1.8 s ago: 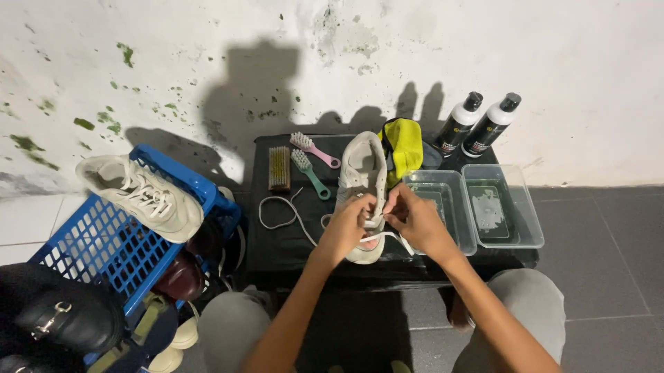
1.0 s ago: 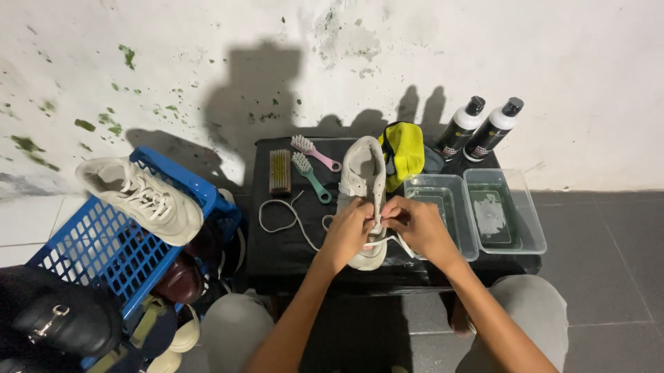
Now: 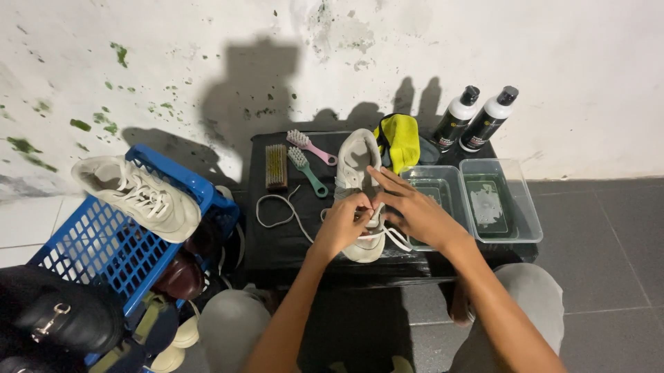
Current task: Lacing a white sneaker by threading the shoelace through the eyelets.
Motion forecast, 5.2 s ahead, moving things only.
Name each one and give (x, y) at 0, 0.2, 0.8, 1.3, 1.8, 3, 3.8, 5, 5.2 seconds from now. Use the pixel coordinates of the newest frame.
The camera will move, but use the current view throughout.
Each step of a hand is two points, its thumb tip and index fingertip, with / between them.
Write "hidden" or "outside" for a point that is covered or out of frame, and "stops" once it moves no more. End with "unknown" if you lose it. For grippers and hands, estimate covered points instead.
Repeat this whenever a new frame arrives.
right hand: (385, 214)/(379, 206) (383, 210)/(383, 208) (379, 210)/(389, 207) (380, 209)/(389, 209) (374, 216)/(380, 208) (386, 208)/(388, 208) (386, 205)/(392, 215) (380, 203)/(388, 209) (381, 205)/(388, 210)

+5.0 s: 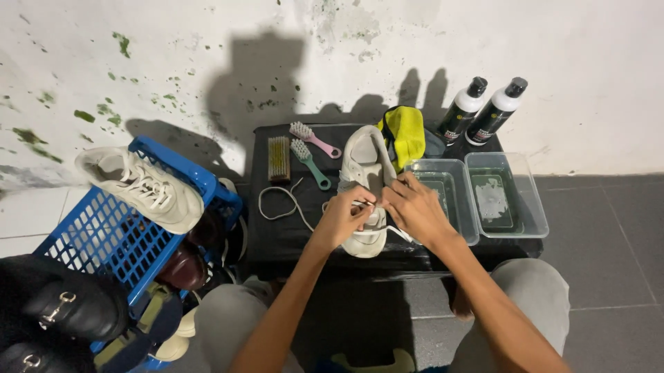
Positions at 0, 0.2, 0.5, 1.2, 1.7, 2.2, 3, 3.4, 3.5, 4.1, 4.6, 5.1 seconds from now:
right hand: (385, 199)/(392, 205) (385, 201)/(392, 206) (386, 201)/(391, 206) (385, 207)/(383, 203) (383, 208)/(391, 208) (378, 207)/(391, 209) (383, 218)/(389, 215) (382, 220)/(381, 215) stops

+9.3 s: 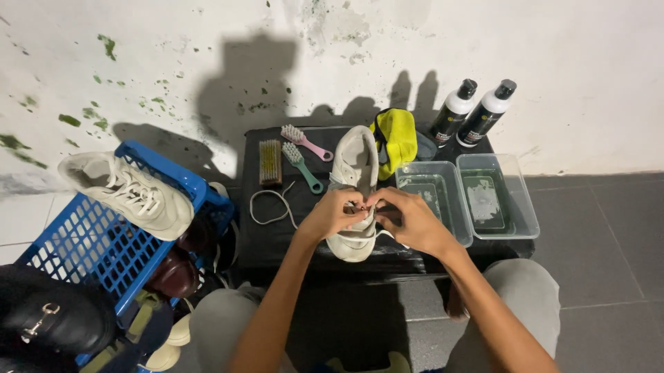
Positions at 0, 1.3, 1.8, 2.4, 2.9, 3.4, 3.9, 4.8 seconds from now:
right hand: (380, 217)/(369, 205) (381, 211)/(380, 213) (379, 213)/(388, 214) (371, 213)/(392, 219) (366, 213)/(390, 218) (370, 213)/(389, 216) (373, 212)/(392, 217) (377, 206)/(390, 214)

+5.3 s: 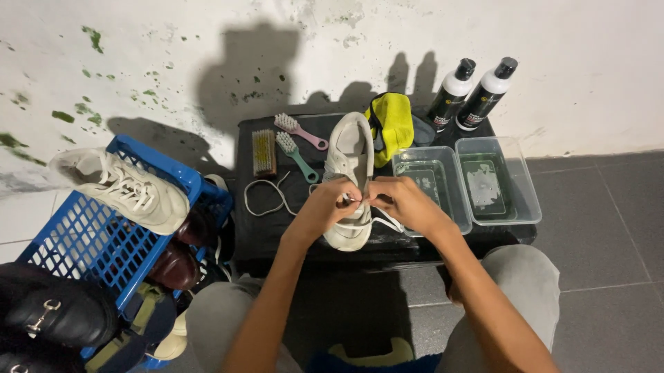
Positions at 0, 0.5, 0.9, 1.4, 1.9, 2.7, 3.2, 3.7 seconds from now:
white shoelace: (359, 220) (360, 219) (361, 216) (351, 201) (350, 202) (346, 199) (334, 196) (320, 185)
left hand: (360, 205)/(357, 200) (363, 206)/(358, 203) (357, 202)/(357, 198) (314, 165)/(317, 163) (332, 162)/(336, 159) (335, 153)/(342, 152) (254, 124)/(259, 119) (133, 120)/(125, 114)
right hand: (369, 199)/(379, 206) (372, 195)/(381, 203) (373, 197)/(389, 204) (375, 198)/(382, 202) (383, 201)/(364, 170) (359, 182)/(359, 184) (361, 197)/(367, 203) (362, 195)/(368, 200)

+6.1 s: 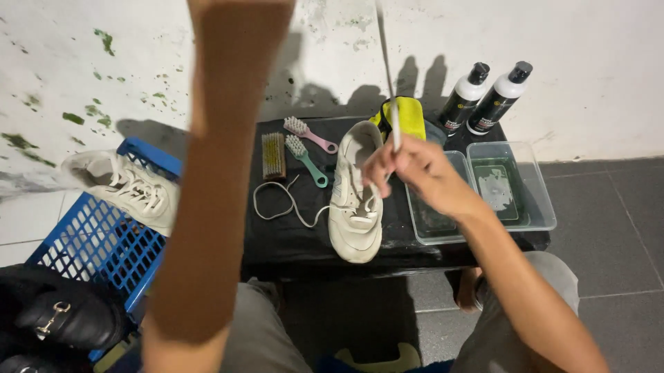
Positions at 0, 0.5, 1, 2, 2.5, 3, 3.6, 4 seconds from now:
white shoelace: (371, 194) (371, 198) (362, 204) (341, 197) (326, 204) (366, 189) (361, 181) (348, 198)
right hand: (391, 162)/(378, 171) (414, 123)/(389, 135) (377, 166)/(372, 180) (337, 218)/(334, 210) (333, 227)/(324, 226) (381, 158)/(365, 131) (377, 163)/(364, 124) (372, 177)/(366, 189)

